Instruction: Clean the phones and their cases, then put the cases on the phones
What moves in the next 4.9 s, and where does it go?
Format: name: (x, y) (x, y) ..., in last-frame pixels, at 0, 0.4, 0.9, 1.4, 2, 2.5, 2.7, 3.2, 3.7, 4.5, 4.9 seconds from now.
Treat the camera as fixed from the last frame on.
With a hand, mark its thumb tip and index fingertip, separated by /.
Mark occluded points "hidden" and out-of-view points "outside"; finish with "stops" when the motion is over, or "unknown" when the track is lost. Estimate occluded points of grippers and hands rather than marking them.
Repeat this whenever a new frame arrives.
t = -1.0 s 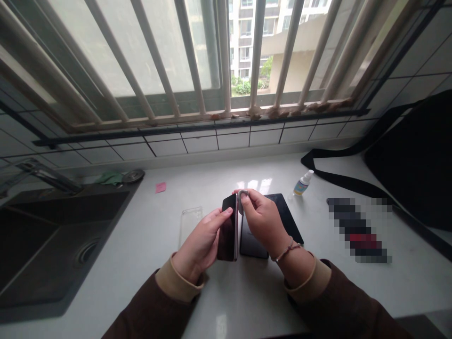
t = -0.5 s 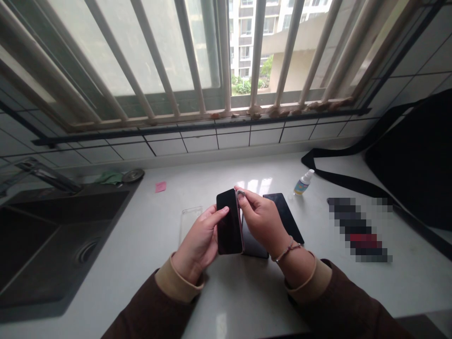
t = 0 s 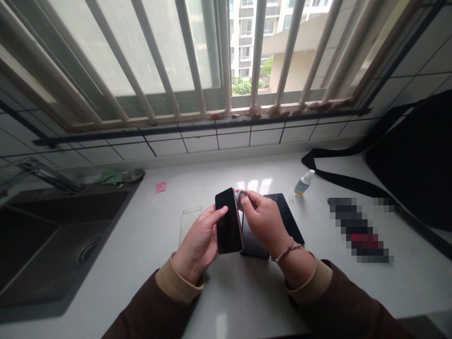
pink smartphone: (228, 221) (227, 221) (230, 226) (230, 229) (230, 229) (225, 224) (220, 220) (222, 222) (228, 237) (225, 231) (219, 221)
gray cleaning cloth: (242, 198) (240, 198) (243, 196) (244, 195) (244, 195) (237, 202) (232, 209) (240, 209) (235, 198) (232, 196) (222, 207)
left hand: (231, 209)/(233, 200) (231, 208)/(232, 200) (236, 211)/(237, 207) (237, 212)/(238, 211) (237, 211)/(237, 210) (229, 206)/(232, 204) (222, 203)/(224, 202) (224, 204)/(228, 206) (238, 213)/(242, 207) (230, 208)/(235, 205) (217, 202)/(220, 202)
right hand: (241, 196)/(235, 203) (240, 199)/(232, 191) (244, 193)/(236, 193) (244, 193)/(236, 191) (243, 194)/(235, 191) (238, 199)/(228, 197) (233, 207)/(222, 208) (243, 196)/(234, 201) (240, 199)/(231, 195) (240, 203)/(229, 194) (231, 215)/(218, 211)

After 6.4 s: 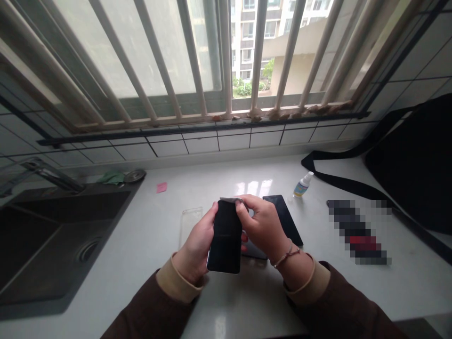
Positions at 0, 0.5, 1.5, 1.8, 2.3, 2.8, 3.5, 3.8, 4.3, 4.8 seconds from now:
pink smartphone: (225, 236) (223, 233) (231, 243) (233, 242) (227, 232) (224, 228) (205, 211) stops
gray cleaning cloth: (230, 201) (232, 199) (225, 204) (226, 203) (223, 206) (222, 211) (221, 221) (221, 221) (219, 223) (219, 224)
left hand: (220, 203)/(241, 215) (212, 202)/(239, 214) (228, 205)/(241, 210) (228, 207)/(236, 215) (219, 204)/(226, 205) (214, 201)/(218, 207) (196, 195)/(199, 206) (195, 196)/(197, 206) (190, 198)/(197, 207) (189, 199)/(197, 210)
right hand: (238, 202)/(231, 208) (239, 202)/(231, 205) (236, 212)/(221, 203) (235, 210)/(221, 202) (232, 215)/(218, 207) (231, 219)/(218, 218) (233, 226)/(220, 225) (233, 223)/(220, 224) (235, 228)/(218, 227) (236, 229)/(218, 229)

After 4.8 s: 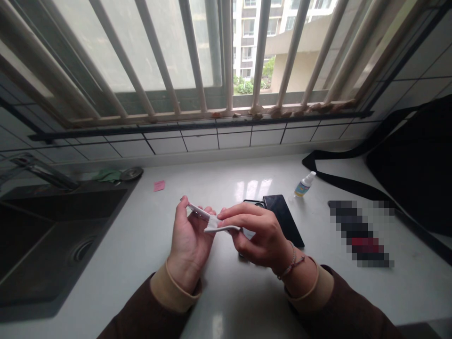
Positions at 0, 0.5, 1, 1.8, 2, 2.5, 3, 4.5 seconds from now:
pink smartphone: (203, 214) (202, 214) (202, 215) (198, 215) (198, 216) (207, 224) (222, 243) (230, 239)
gray cleaning cloth: (219, 226) (219, 227) (221, 230) (224, 226) (225, 225) (240, 201) (230, 201) (227, 221)
left hand: (188, 199)/(195, 210) (188, 198)/(200, 211) (185, 198)/(201, 210) (181, 198)/(196, 208) (180, 199)/(195, 207) (192, 198)/(213, 199) (228, 209)/(241, 216) (228, 205)/(228, 200)
right hand: (236, 231)/(218, 232) (235, 232)/(218, 232) (236, 232)/(220, 235) (235, 230)/(221, 232) (233, 227)/(223, 232) (248, 195)/(248, 209) (239, 200)/(236, 211) (231, 210)/(217, 209)

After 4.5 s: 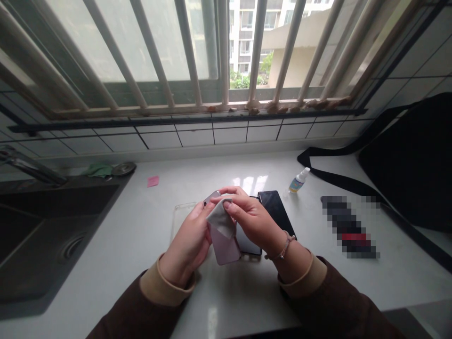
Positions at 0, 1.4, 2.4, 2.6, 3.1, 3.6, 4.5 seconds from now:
pink smartphone: (224, 234) (249, 226) stops
gray cleaning cloth: (221, 216) (247, 205) (243, 205) (243, 205) (241, 207) (241, 207) (259, 188)
left hand: (222, 200)/(223, 196) (251, 258)/(245, 247) (245, 254)/(246, 249) (245, 254)/(245, 249) (245, 253)/(244, 249) (245, 253)/(245, 249) (249, 244)/(244, 251)
right hand: (225, 205)/(212, 204) (250, 195)/(252, 207) (245, 198)/(245, 204) (244, 199)/(244, 204) (244, 200)/(244, 205) (244, 199)/(244, 204) (263, 186)/(263, 189)

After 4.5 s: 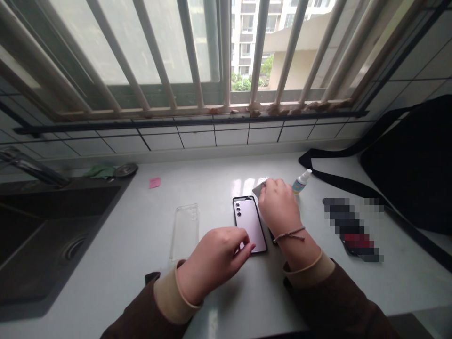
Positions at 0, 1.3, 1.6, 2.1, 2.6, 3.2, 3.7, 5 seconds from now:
pink smartphone: (249, 225) (248, 225) (247, 227) (247, 226) (248, 227) (256, 231) (255, 255) (215, 232)
gray cleaning cloth: (260, 189) (260, 194) (258, 191) (243, 204) (240, 204) (254, 187) (250, 194) (241, 212)
black-edged translucent phone case: (250, 226) (248, 225) (247, 227) (247, 226) (248, 227) (241, 221) (241, 221) (252, 233)
left hand: (251, 246)/(246, 253) (258, 267)/(258, 253) (249, 261)/(252, 246) (248, 259)/(248, 246) (248, 259)/(250, 236) (247, 232)/(242, 213) (264, 262)/(252, 229) (223, 223)/(205, 206)
right hand: (264, 188)/(264, 191) (261, 195)/(262, 195) (258, 192)/(259, 193) (243, 197)/(244, 201) (242, 196)/(243, 200) (261, 175)/(262, 190) (256, 184)/(248, 198) (241, 201)/(244, 209)

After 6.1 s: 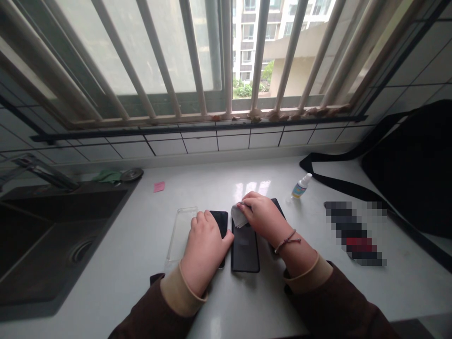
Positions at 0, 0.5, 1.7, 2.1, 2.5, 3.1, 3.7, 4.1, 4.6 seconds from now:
pink smartphone: (218, 236) (218, 236) (218, 252) stops
gray cleaning cloth: (239, 216) (242, 202) (234, 201) (223, 203) (215, 215) (225, 208) (214, 217) (212, 229) (220, 209)
black-edged translucent phone case: (245, 242) (248, 232) (234, 233) (233, 235) (221, 224) (217, 219) (220, 224) (209, 217) (223, 228)
left hand: (224, 228)/(214, 220) (225, 228)/(213, 222) (225, 210)/(247, 218) (221, 206)/(238, 201) (209, 203)/(232, 205) (204, 200)/(224, 205) (211, 202)/(229, 204) (199, 202)/(216, 203) (217, 205)/(234, 206)
right hand: (240, 204)/(240, 214) (246, 194)/(243, 201) (236, 204)/(229, 197) (228, 217)/(216, 208) (222, 227)/(206, 220) (238, 198)/(226, 207) (224, 228)/(204, 223) (222, 238)/(206, 241) (232, 219)/(217, 213)

